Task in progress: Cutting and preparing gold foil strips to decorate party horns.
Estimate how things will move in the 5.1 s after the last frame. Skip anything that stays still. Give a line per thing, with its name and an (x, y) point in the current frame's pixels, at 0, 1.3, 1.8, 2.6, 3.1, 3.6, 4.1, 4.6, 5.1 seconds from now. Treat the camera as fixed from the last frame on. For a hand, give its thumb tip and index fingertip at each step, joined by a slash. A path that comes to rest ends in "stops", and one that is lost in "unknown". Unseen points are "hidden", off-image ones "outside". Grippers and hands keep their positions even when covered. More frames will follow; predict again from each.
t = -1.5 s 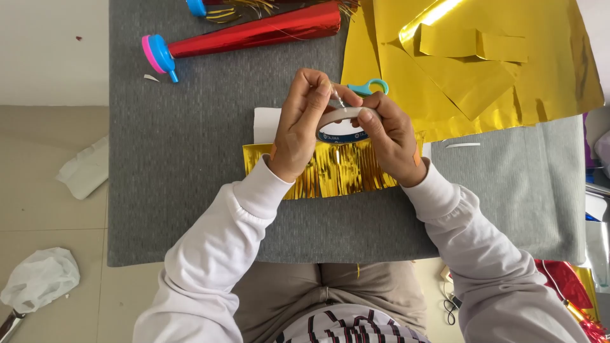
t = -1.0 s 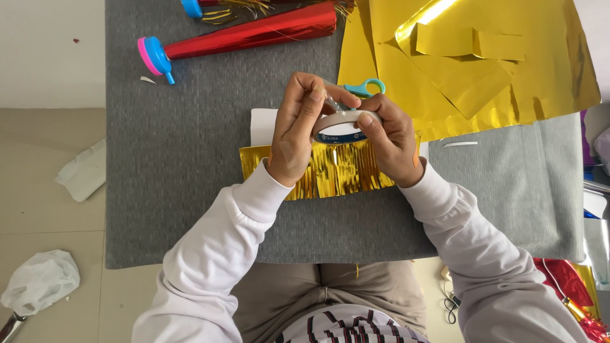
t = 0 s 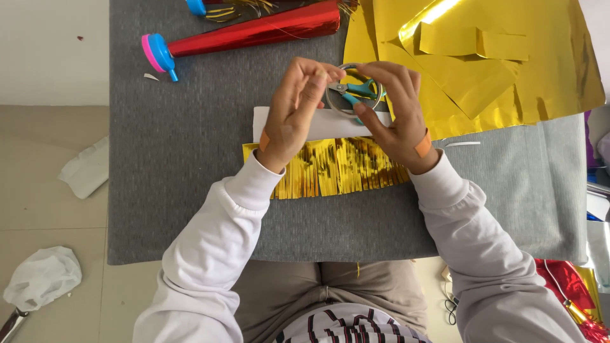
gold foil fringe strip: (334, 167) (334, 167) (334, 167) (334, 167) (334, 167) (332, 171) (344, 178) (378, 186) (344, 151)
red party horn with blue and pink cap: (246, 34) (246, 34) (246, 34) (246, 34) (246, 34) (243, 34) (224, 54) (238, 127) (300, 166)
left hand: (322, 78)/(332, 79) (329, 91)/(324, 87) (324, 95)/(318, 90) (315, 88)/(307, 82) (213, 35)/(202, 29) (173, 36)/(137, 50) (123, 23)/(119, 24) (208, 28)/(204, 6) (321, 74)/(332, 57)
right hand: (357, 102)/(359, 71) (338, 134)/(340, 134) (320, 139)/(320, 135) (307, 171)/(310, 146) (340, 118)/(336, 112) (299, 169)/(297, 136) (321, 158)/(316, 155) (366, 151)/(359, 149) (346, 123)/(344, 130)

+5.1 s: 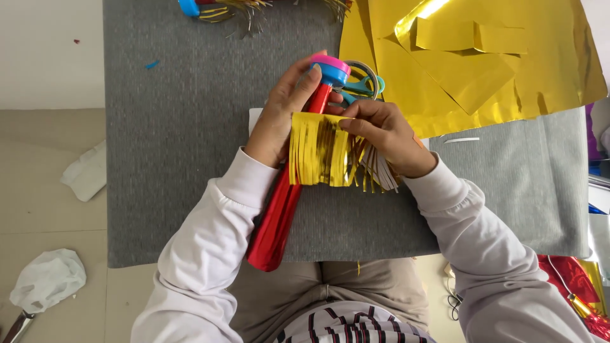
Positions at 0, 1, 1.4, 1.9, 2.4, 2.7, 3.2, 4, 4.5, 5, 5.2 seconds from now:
gold foil fringe strip: (338, 151) (352, 142) (362, 135) (359, 134) (356, 138) (353, 138) (355, 137) (352, 144) (355, 142) (370, 152) (373, 161)
red party horn with blue and pink cap: (296, 166) (310, 166) (310, 165) (307, 160) (307, 159) (307, 159) (304, 160) (306, 170) (305, 169) (314, 176) (319, 182)
left hand: (315, 73)/(328, 56) (338, 112)/(328, 48) (342, 109)/(330, 49) (340, 106)/(328, 44) (344, 104)/(332, 44) (342, 102)/(332, 44) (338, 101)/(327, 43) (341, 107)/(330, 62) (328, 109)/(326, 56) (359, 125)/(358, 68) (364, 135)/(370, 84)
right hand: (342, 121)/(341, 129) (357, 114)/(355, 120) (377, 96)/(381, 79) (372, 102)/(368, 86) (358, 107)/(363, 110) (357, 109)/(362, 112) (370, 98)/(373, 88) (320, 145)/(326, 142) (325, 161)/(327, 159) (372, 120)/(377, 114) (366, 120)/(371, 118)

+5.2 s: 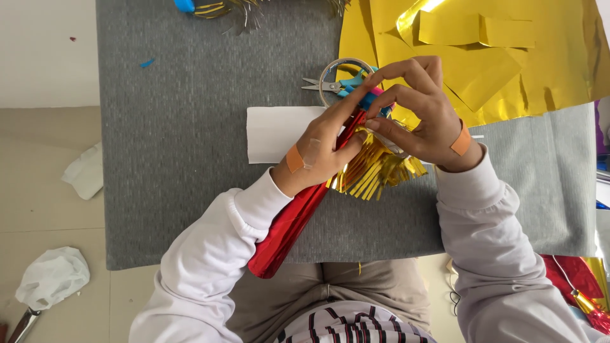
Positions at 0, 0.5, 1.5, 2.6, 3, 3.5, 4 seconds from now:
gold foil fringe strip: (374, 164) (375, 170) (374, 167) (373, 169) (373, 163) (367, 155) (363, 148)
red party horn with blue and pink cap: (318, 182) (319, 185) (320, 186) (321, 186) (319, 181) (318, 176) (310, 169)
left hand: (364, 134)/(370, 81) (367, 139)/(373, 86) (363, 138)/(379, 92) (365, 137)/(372, 88) (362, 132)/(362, 74) (347, 105)/(354, 68) (332, 100)/(340, 58)
right hand: (366, 119)/(372, 118) (364, 126)/(365, 127) (356, 130)/(364, 100) (367, 119)/(375, 92) (358, 114)/(383, 80) (359, 115)/(385, 78) (358, 116)/(391, 75)

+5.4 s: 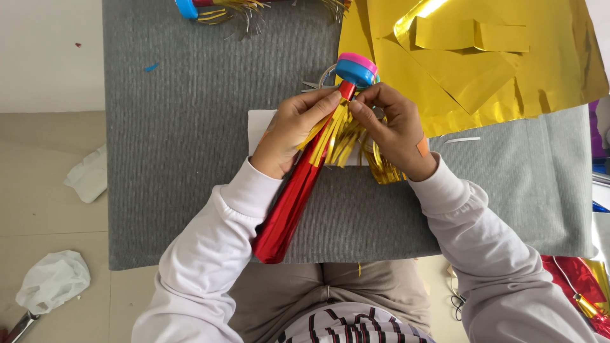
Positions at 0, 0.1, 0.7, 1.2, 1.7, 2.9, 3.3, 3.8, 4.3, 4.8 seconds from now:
gold foil fringe strip: (351, 141) (349, 141) (343, 140) (345, 142) (343, 146) stops
red party horn with blue and pink cap: (312, 160) (312, 161) (307, 163) (306, 164) (303, 170) (311, 175) (311, 173) (310, 177) (312, 172) (319, 177)
left hand: (343, 93)/(351, 91) (340, 96)/(347, 93) (328, 90)/(336, 95) (327, 88)/(341, 90) (331, 91)/(338, 96) (340, 97)/(354, 98) (333, 96)/(345, 96) (341, 99)/(352, 103) (331, 94)/(345, 95) (337, 100)/(350, 99)
right hand: (353, 103)/(354, 107) (353, 103)/(357, 108) (347, 109)/(349, 112) (347, 109)/(349, 117) (347, 113)/(349, 118) (343, 117)/(348, 120) (349, 113)/(354, 117) (342, 118)/(350, 122) stops

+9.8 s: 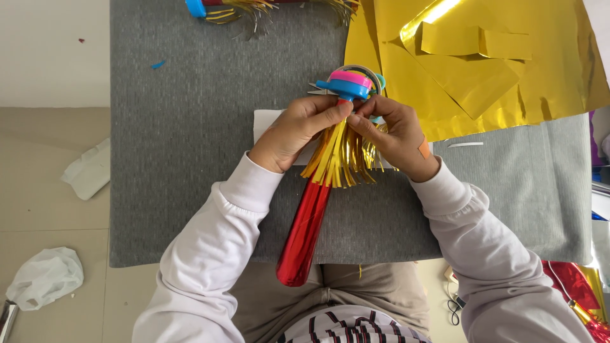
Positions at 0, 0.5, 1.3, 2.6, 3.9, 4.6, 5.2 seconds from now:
left hand: (354, 107)/(363, 102) (348, 101)/(352, 101) (345, 99)/(351, 95) (344, 99)/(349, 98) (345, 101)/(350, 97) (349, 103)/(353, 99) (345, 99)/(350, 95)
right hand: (348, 118)/(353, 123) (356, 115)/(359, 120) (356, 109)/(357, 113) (356, 110)/(357, 114) (354, 109)/(355, 115) (353, 110)/(357, 116) (357, 105)/(358, 112)

